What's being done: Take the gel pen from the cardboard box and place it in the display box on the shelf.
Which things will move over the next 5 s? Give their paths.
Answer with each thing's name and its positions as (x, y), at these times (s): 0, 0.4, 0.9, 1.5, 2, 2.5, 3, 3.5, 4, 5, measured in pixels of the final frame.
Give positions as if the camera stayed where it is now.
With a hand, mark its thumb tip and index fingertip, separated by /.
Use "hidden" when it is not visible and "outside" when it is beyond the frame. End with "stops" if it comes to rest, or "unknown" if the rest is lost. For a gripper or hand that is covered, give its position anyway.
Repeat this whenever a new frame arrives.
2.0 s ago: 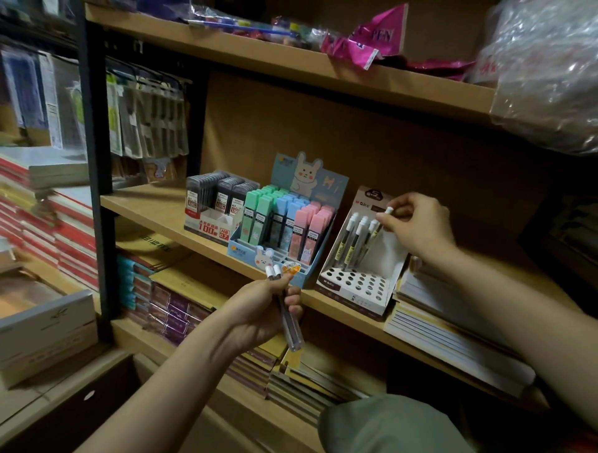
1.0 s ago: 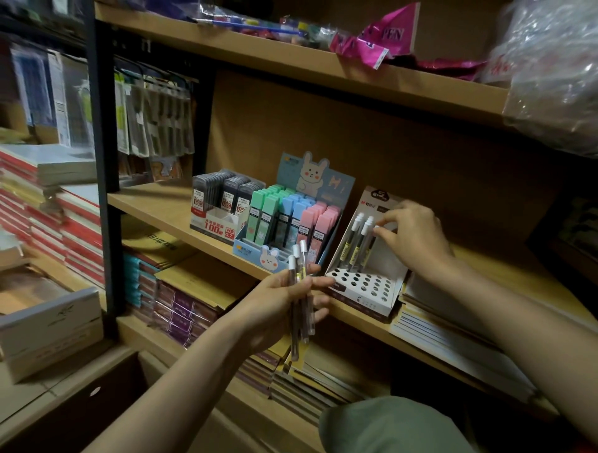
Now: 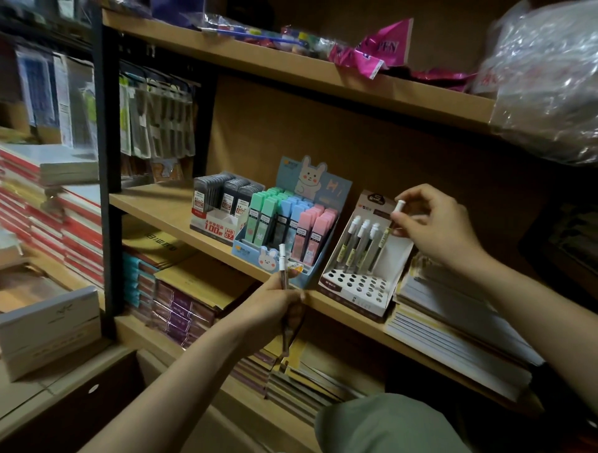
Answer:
white-capped gel pen: (385, 235) (372, 240) (368, 243) (362, 251) (364, 249) (364, 249) (364, 249) (364, 249) (364, 249) hidden
white-capped gel pen: hidden (294, 263) (293, 263) (315, 255) (319, 258) (337, 254) (382, 241) (381, 241) (377, 246) hidden
white-capped gel pen: (284, 297) (287, 300) (288, 302) (294, 300) (295, 303) (305, 297) (303, 302) (304, 297) (317, 290) (393, 241)
left hand: (302, 291)/(308, 274) (305, 284)/(312, 264) (304, 285)/(312, 270) (314, 282)/(324, 268) (313, 283)/(327, 275) (323, 283)/(334, 273) (319, 306)/(329, 290) (318, 303)/(325, 284) (322, 303)/(326, 292) (345, 332)/(351, 284)
right hand: (393, 214)/(394, 198) (380, 222)/(383, 209) (375, 225)/(379, 215) (369, 230)/(375, 218) (366, 226)/(370, 217) (342, 240)/(335, 228) (389, 219)/(389, 208) (386, 223)/(391, 209) (385, 225)/(387, 219) (395, 222)/(397, 212)

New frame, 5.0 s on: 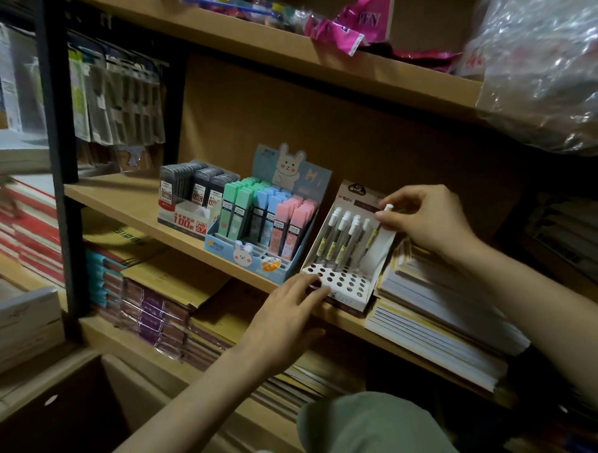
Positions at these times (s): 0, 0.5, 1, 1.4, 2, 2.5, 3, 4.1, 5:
white-capped gel pen: (374, 234) (361, 237) (358, 242) hidden hidden hidden hidden hidden hidden
bunch of gel pens: hidden hidden hidden hidden outside outside outside (173, 379) (230, 287)
left hand: (324, 329)/(331, 280) (324, 327)/(333, 276) (321, 325)/(332, 277) (294, 339)/(306, 298) outside outside outside (173, 350)/(184, 367) (241, 262)/(256, 272)
right hand: (377, 214)/(378, 203) (365, 216)/(370, 202) (364, 222)/(367, 220) (335, 244)/(330, 239) outside outside outside (176, 381)/(166, 401) (301, 264)/(289, 274)

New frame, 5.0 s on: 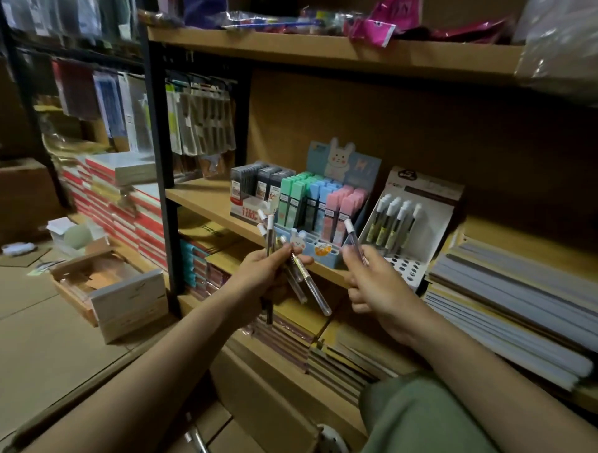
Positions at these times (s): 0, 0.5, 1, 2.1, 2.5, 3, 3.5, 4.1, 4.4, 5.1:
bunch of gel pens: (283, 264) (330, 259) (331, 266) (337, 276) (338, 274) (342, 270) (339, 272) (339, 272) (341, 271) (333, 276)
white-capped gel pen: (358, 248) (398, 218) (412, 220) (407, 231) (405, 231) hidden hidden hidden hidden hidden
white-capped gel pen: hidden hidden hidden hidden hidden (365, 296) (412, 221) (406, 231) stops
left hand: (292, 244)/(305, 253) (338, 238)/(348, 250) (340, 249)/(349, 259) (348, 262)/(355, 269) (352, 262)/(357, 271) (359, 255)/(369, 267) (356, 268)/(362, 279) (357, 269)/(363, 284) (358, 264)/(369, 270) (354, 266)/(368, 279)
right hand: (344, 245)/(334, 255) (390, 219)/(388, 206) (409, 206)/(412, 182) (414, 204)/(414, 201) (408, 206)/(412, 210) (358, 246)/(356, 248) (416, 199)/(422, 194) (407, 209)/(417, 197) (404, 210)/(414, 212) (435, 190)/(433, 180)

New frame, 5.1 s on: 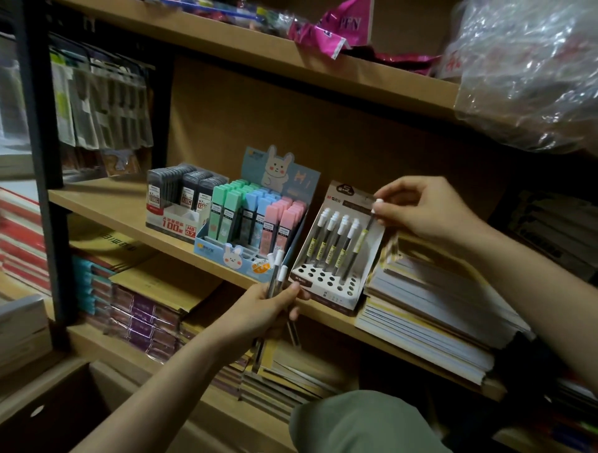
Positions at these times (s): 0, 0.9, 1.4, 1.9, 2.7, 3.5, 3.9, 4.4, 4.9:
bunch of gel pens: (276, 298) (273, 294) (276, 294) (271, 299) (281, 296) (297, 284) hidden hidden hidden
white-capped gel pen: hidden (296, 286) (302, 286) (317, 262) (363, 240) hidden hidden hidden hidden
white-capped gel pen: hidden hidden hidden hidden hidden hidden (320, 262) (360, 242) (357, 243)
left hand: (298, 285)/(312, 297) (298, 292)/(299, 292) (304, 296)/(304, 294) (302, 288)/(306, 282) (301, 302)/(309, 284) (310, 293)/(328, 278) (299, 281)/(316, 271) (291, 287)/(310, 291) (292, 284)/(305, 278)
right hand: (376, 208)/(374, 198) (371, 216)/(369, 206) (364, 224)/(364, 215) (329, 236)/(331, 225) (373, 218)/(376, 208) (334, 228)/(330, 220) (332, 237)/(327, 224) (370, 220)/(366, 205) (365, 222)/(366, 207)

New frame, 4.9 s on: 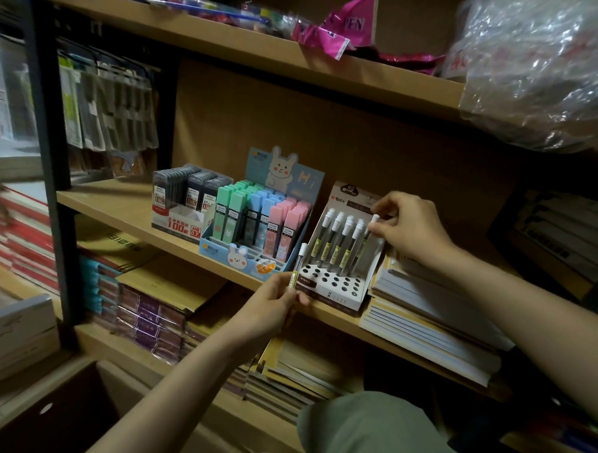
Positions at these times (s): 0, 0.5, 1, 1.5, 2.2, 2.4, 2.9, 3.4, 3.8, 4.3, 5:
white-capped gel pen: (294, 278) (306, 271) (313, 265) (368, 246) (356, 258) (356, 257) hidden hidden hidden hidden hidden
white-capped gel pen: hidden hidden hidden hidden hidden hidden outside outside outside (140, 403) (294, 304)
white-capped gel pen: hidden hidden hidden hidden hidden hidden outside outside outside (98, 441) (298, 304)
left hand: (296, 285)/(310, 278) (302, 286)/(312, 275) (308, 281)/(317, 273) (322, 318)/(330, 278) (318, 320)/(329, 279) (316, 324)/(329, 279) (118, 436)/(128, 424) outside outside (115, 411)/(123, 424) (325, 320)/(322, 325)
right hand: (369, 223)/(370, 207) (366, 231)/(368, 215) (316, 247)/(319, 231) (368, 227)/(379, 217) (357, 237)/(361, 230) (360, 233)/(365, 222) (177, 407)/(176, 409) outside outside (143, 448)/(135, 428) (335, 269)/(325, 239)

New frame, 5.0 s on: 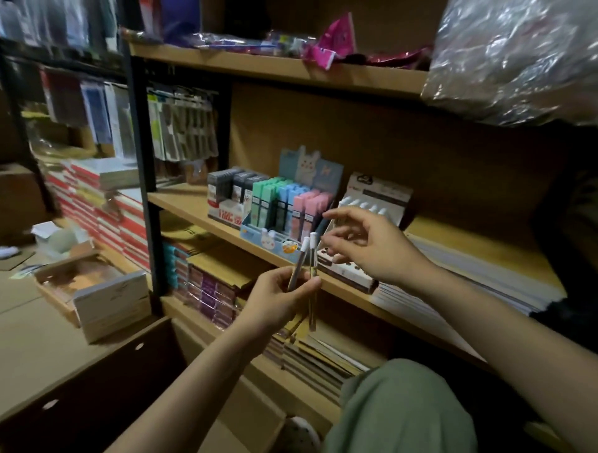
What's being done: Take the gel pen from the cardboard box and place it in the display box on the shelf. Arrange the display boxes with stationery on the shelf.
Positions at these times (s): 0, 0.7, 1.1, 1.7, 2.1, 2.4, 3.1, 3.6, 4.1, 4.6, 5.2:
white-capped gel pen: (313, 280) (393, 218) (390, 227) (393, 233) (392, 232) hidden hidden hidden hidden hidden hidden
white-capped gel pen: (297, 268) (340, 239) (332, 244) (333, 245) (335, 241) (348, 234) (385, 223) (386, 226) (384, 237) hidden hidden
left hand: (318, 282)/(319, 288) (343, 244)/(351, 240) (334, 249)/(341, 245) (334, 248)/(340, 244) (337, 248)/(344, 243) (349, 247)/(359, 245) (343, 283)/(354, 256) (339, 281)/(354, 255) (338, 276)/(355, 256) (364, 205)/(366, 184) (359, 219)/(365, 191)
right hand: (325, 241)/(320, 217) (395, 197)/(393, 185) (387, 206)/(387, 196) (391, 210)/(393, 202) (395, 207)/(393, 197) (357, 219)/(353, 204) (390, 207)/(390, 199) (387, 205)/(390, 198) (386, 217)/(386, 217) (365, 206)/(367, 187) (360, 212)/(362, 195)

